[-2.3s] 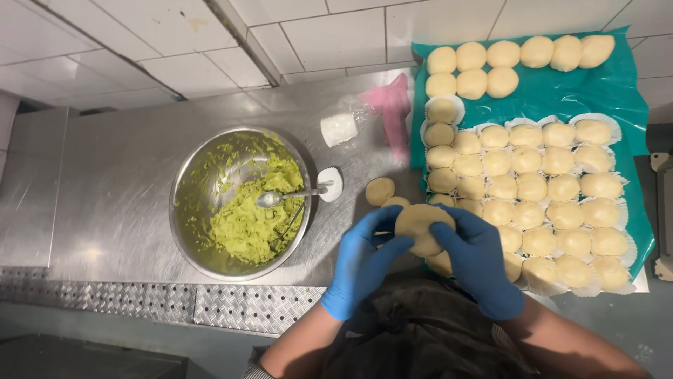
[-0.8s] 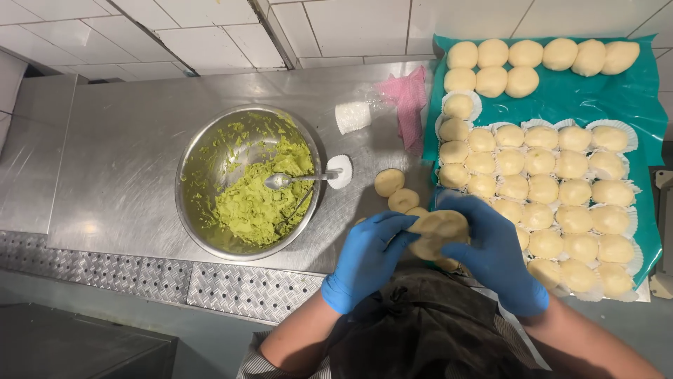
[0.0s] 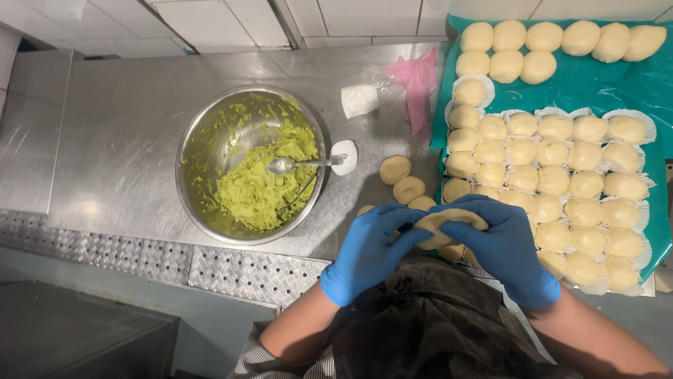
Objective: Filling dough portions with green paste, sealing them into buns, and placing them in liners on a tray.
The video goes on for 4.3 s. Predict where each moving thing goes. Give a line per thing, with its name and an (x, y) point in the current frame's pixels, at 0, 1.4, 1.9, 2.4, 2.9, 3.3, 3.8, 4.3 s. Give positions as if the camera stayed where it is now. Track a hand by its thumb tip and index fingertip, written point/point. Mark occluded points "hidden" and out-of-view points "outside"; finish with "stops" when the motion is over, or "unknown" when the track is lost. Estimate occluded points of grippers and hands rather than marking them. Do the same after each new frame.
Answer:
dough portion: (449, 224) (202, 244) (219, 242) stops
metal spoon: (301, 164) (304, 162) (275, 171) (247, 180) (221, 188) (221, 187) (210, 189) (216, 201)
left hand: (429, 231)/(424, 213) (182, 245)/(201, 230) (187, 241)/(214, 227) stops
right hand: (447, 227)/(445, 216) (319, 149)/(316, 149) (179, 151)/(196, 160) (214, 168)/(222, 170) (206, 168)/(213, 183) (209, 165)/(212, 182) (200, 174)/(204, 190) (212, 187)/(212, 203)

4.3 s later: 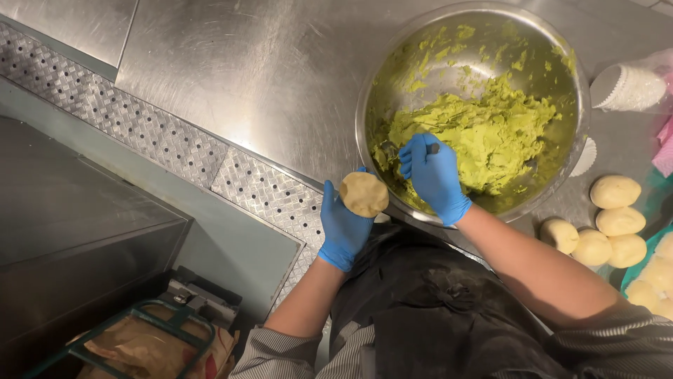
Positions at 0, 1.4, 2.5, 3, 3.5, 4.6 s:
dough portion: (364, 194) (410, 167) (353, 182) (356, 187) (400, 189) (423, 185)
metal spoon: (395, 151) (548, 171) hidden hidden (501, 195) (492, 201)
left hand: (325, 181)/(359, 170) (407, 161)/(412, 141) (324, 162)/(344, 153) (330, 166)/(350, 158) (391, 176)/(413, 178) (412, 173)/(422, 151)
right hand: (421, 138)/(405, 156) (613, 186)/(581, 192) (474, 217)/(474, 217) (459, 220)/(456, 221) (541, 193)/(521, 197) (516, 193)/(504, 200)

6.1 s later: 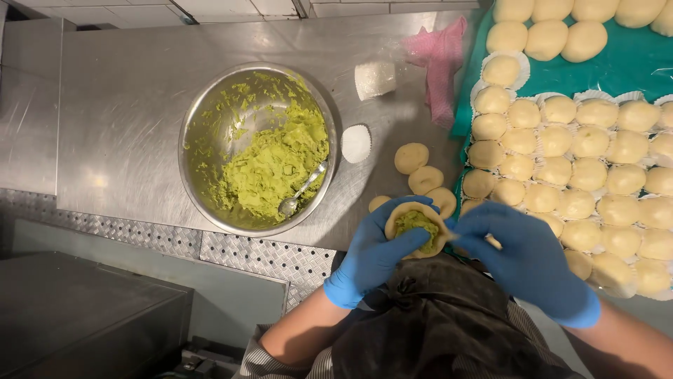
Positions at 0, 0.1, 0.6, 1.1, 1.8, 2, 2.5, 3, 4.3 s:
dough portion: (415, 228) (423, 231) (436, 239) (445, 243) (451, 245) (452, 236) (453, 246) (454, 228) (444, 236)
left hand: (422, 244)/(432, 211) (428, 249)/(437, 213) (445, 239)/(455, 218) (437, 213)/(463, 217) (454, 246)/(469, 216) (426, 217)/(456, 204) (454, 250)/(471, 248) (435, 246)/(464, 193) (445, 228)/(457, 185)
right hand: (458, 235)/(446, 215) (460, 238)/(449, 217) (468, 243)/(474, 240) (484, 230)/(483, 227) (466, 259)/(465, 222) (484, 239)/(495, 234) (466, 268)/(461, 215) (477, 235)/(481, 207) (463, 241)/(466, 228)

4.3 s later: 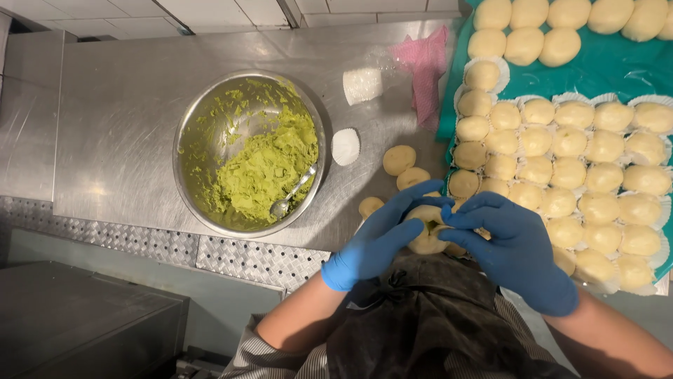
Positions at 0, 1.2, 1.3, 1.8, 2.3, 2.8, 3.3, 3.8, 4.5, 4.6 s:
dough portion: (427, 228) (430, 225) (426, 230) (429, 240) (434, 242) (491, 238) (513, 234) (449, 227) hidden hidden
small stack of white paper liners: (346, 146) (346, 146) (346, 146) (346, 146) (346, 146) (346, 146) (359, 147) (371, 175) (365, 188) (365, 188)
left hand: (426, 218)/(438, 179) (382, 159)/(465, 192) (376, 181)/(451, 167) (398, 204)/(448, 188) (407, 193)/(467, 184) (409, 170)/(402, 164) (369, 162)/(357, 152) (379, 188)/(370, 182) (442, 208)/(451, 189) (457, 219)/(460, 178)
right hand: (445, 233)/(449, 221) (451, 231)/(456, 221) (449, 220)/(453, 224) (440, 218)/(445, 229) (430, 249)/(449, 246) (522, 201)/(497, 224) (549, 196)/(505, 204) (443, 196)/(429, 211) (475, 207)/(483, 220) (475, 211)/(481, 222)

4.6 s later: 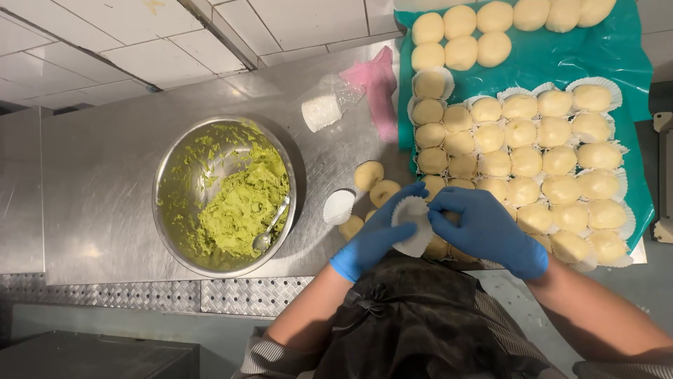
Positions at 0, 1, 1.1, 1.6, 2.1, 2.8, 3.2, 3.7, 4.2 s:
dough portion: hidden (440, 200) (445, 195) (433, 197) (420, 199) (600, 96) (487, 65) (461, 80) (459, 89)
white paper liner: (411, 225) (425, 194) (431, 194) (424, 198) (417, 202) (589, 98) (482, 65) (472, 76) (463, 87)
white paper liner: hidden hidden hidden (464, 190) (376, 127) stops
left hand: (418, 223)/(417, 183) (409, 185)/(433, 190) (404, 187)/(434, 182) (457, 197)/(455, 163) (416, 164)/(430, 152) (478, 112)/(469, 88) (445, 97)/(452, 82) (444, 93)/(450, 75) (460, 102)/(455, 68)
right hand: (431, 213)/(439, 223) (444, 193)/(444, 174) (452, 185)/(457, 162) (457, 199)/(464, 173) (427, 187)/(428, 167) (613, 90)/(597, 83) (480, 60)/(492, 62) (450, 89)/(461, 86) (486, 36)/(488, 35)

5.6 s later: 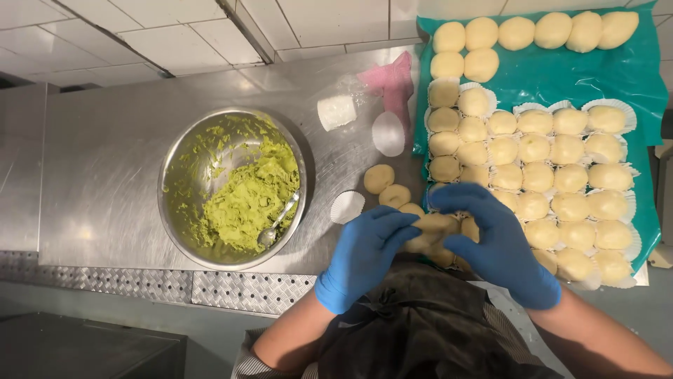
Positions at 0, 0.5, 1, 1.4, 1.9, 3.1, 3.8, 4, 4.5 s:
dough portion: (433, 228) (427, 236) (428, 231) (427, 233) (422, 241) (226, 276) (167, 285) (192, 275) (197, 263)
metal spoon: (279, 222) (279, 222) (279, 222) (279, 222) (279, 222) (279, 222) (279, 222) (274, 214) (297, 227)
left hand: (416, 226)/(416, 216) (406, 228)/(408, 220) (404, 232)/(408, 219) (404, 233)/(405, 219) (400, 242)/(400, 228) (204, 299)/(198, 281) (147, 297)/(180, 275) (162, 281)/(185, 262) (158, 264)/(190, 252)
right hand: (433, 237)/(431, 205) (420, 251)/(416, 217) (419, 238)/(412, 218) (418, 240)/(412, 216) (408, 257)/(400, 225) (296, 271)/(260, 224) (157, 290)/(145, 282) (233, 207)/(233, 196) (272, 211)/(275, 216)

